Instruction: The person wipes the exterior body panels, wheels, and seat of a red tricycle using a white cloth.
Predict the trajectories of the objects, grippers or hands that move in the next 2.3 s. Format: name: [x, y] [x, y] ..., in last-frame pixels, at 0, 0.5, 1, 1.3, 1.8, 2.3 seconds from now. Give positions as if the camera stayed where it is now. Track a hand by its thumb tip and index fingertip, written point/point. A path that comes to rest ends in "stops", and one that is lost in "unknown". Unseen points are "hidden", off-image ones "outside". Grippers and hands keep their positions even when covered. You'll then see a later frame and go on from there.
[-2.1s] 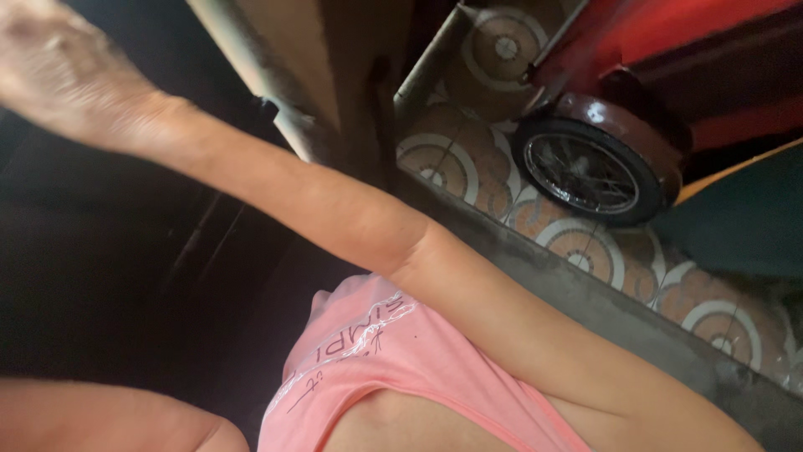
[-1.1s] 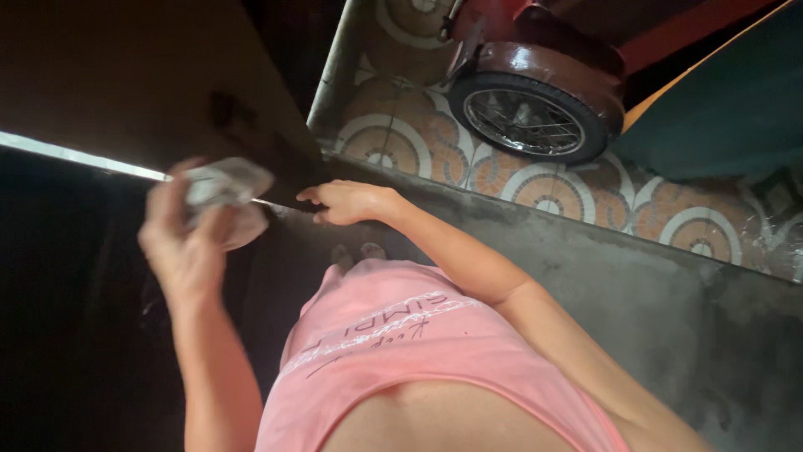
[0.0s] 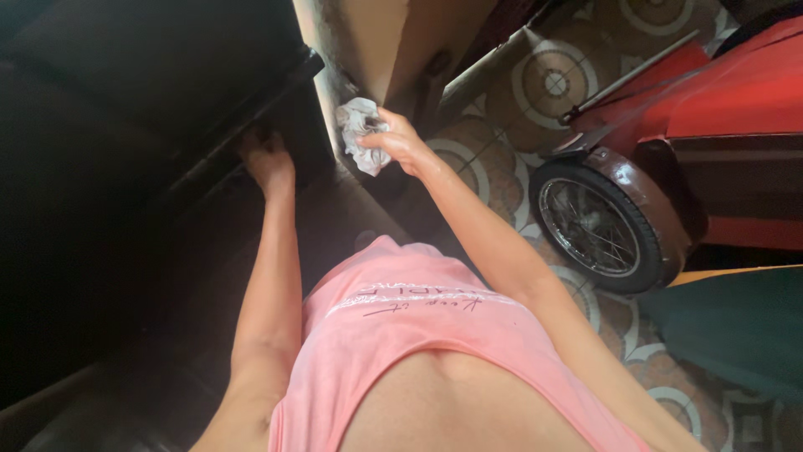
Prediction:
white cloth: [363, 134] [352, 144] [353, 152] [347, 151] [379, 148] [526, 146]
left hand: [273, 134]/[268, 131] [287, 128]/[288, 140] [302, 145]/[306, 152] [313, 138]/[319, 147] [312, 123]/[305, 127] [513, 159]/[507, 119]
right hand: [360, 142]/[355, 116] [347, 150]/[340, 127] [351, 160]/[345, 139] [347, 159]/[343, 140] [381, 156]/[379, 128] [530, 144]/[519, 132]

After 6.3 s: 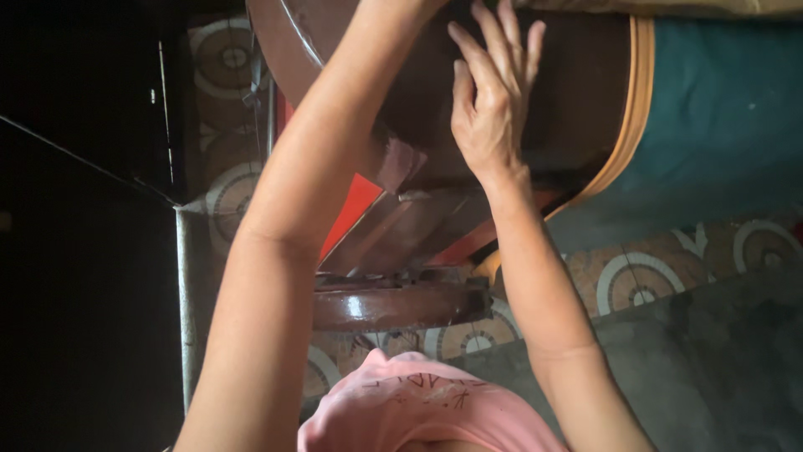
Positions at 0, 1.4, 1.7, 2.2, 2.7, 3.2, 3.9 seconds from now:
white cloth: hidden [367, 117] [389, 99] [452, 145] [396, 180] [422, 157] [545, 157]
right hand: [461, 64]/[452, 27] [458, 64]/[445, 27] [490, 62]/[483, 62] [547, 100]/[559, 66] [544, 98]/[556, 63] [565, 105]/[576, 77] [581, 175]/[652, 139]

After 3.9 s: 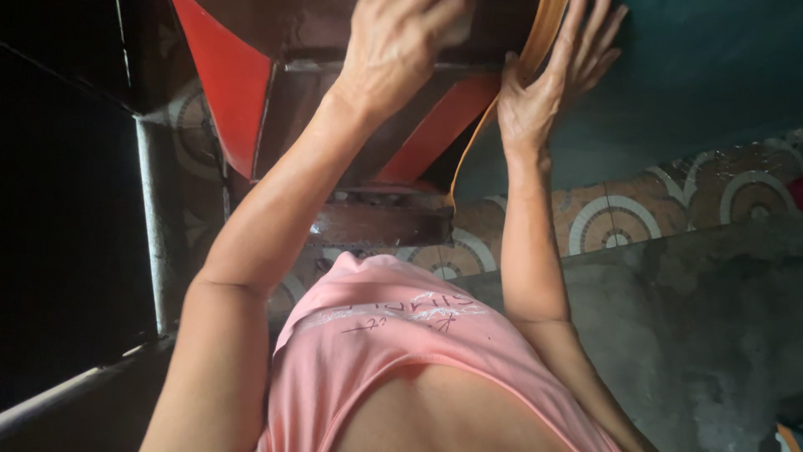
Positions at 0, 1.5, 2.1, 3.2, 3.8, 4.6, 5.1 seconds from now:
white cloth: [449, 23] [296, 67] [365, 103] [446, 74] [351, 93] [215, 121] [181, 123]
left hand: [441, 30]/[458, 13] [361, 94]/[348, 57] [381, 144]/[392, 77] [504, 88]/[497, 63] [367, 81]/[364, 57] [197, 124]/[196, 90] [142, 130]/[169, 105]
right hand: [514, 66]/[585, 8] [401, 26]/outside [522, 63]/[575, 3] [585, 76]/outside [548, 79]/outside unknown

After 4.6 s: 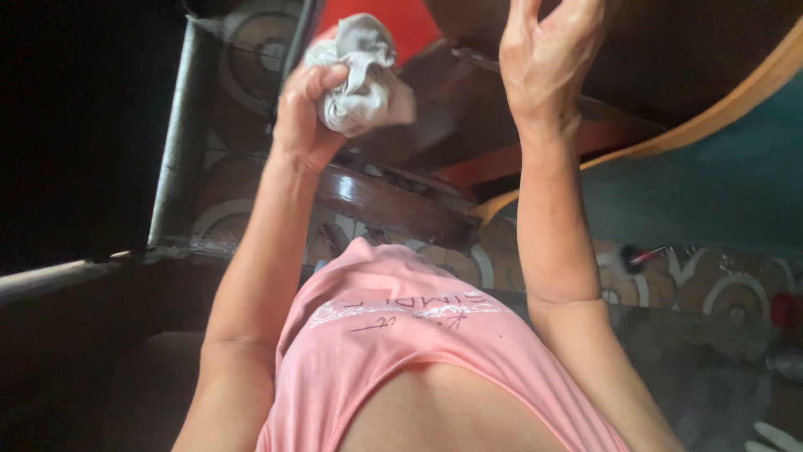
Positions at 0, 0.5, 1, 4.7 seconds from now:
white cloth: [359, 75] [318, 63] [340, 18] [375, 206]
left hand: [344, 73]/[352, 37] [280, 57]/[312, 40] [380, 65]/outside [394, 197]/[386, 189]

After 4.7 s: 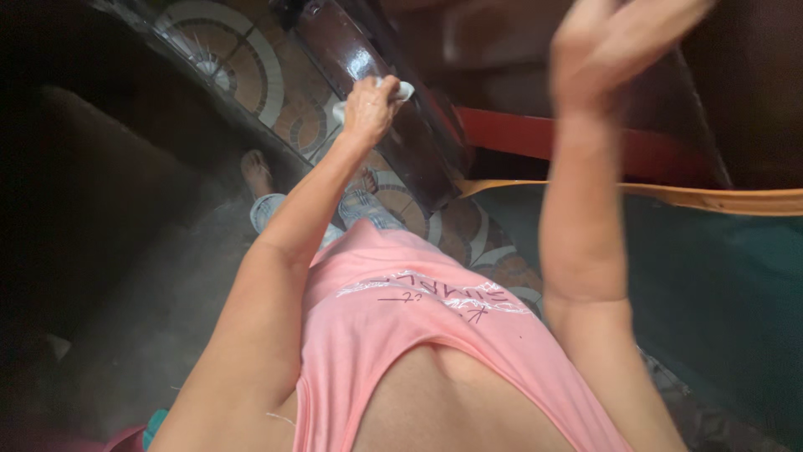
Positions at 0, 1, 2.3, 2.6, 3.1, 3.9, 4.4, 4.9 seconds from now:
white cloth: [374, 97] [339, 19] [307, 26] [339, 16] [357, 83] [390, 100] [405, 143] [399, 134]
left hand: [398, 101]/[395, 87] [359, 41]/[350, 7] [334, 1]/outside [341, 20]/[335, 15] [363, 102]/[361, 78] [394, 107]/[400, 95] [427, 155]/[433, 149] [399, 143]/[407, 133]
right hand: [538, 28]/outside [365, 107]/[368, 66] [375, 107]/[367, 63] [378, 105]/[368, 65] [398, 130]/[395, 101] [439, 168]/[441, 146] [457, 193]/[458, 170] [449, 176]/[450, 154]

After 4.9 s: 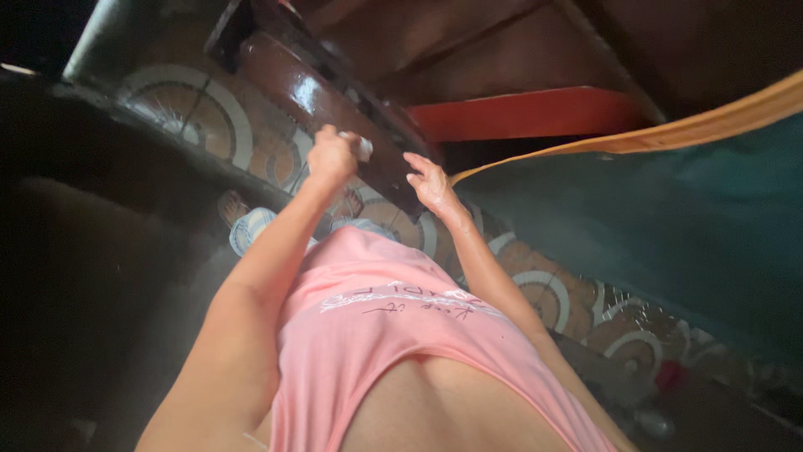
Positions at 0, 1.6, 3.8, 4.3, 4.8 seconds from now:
left hand: [355, 155]/[361, 144] outside unknown
right hand: [412, 177]/[408, 154] outside unknown

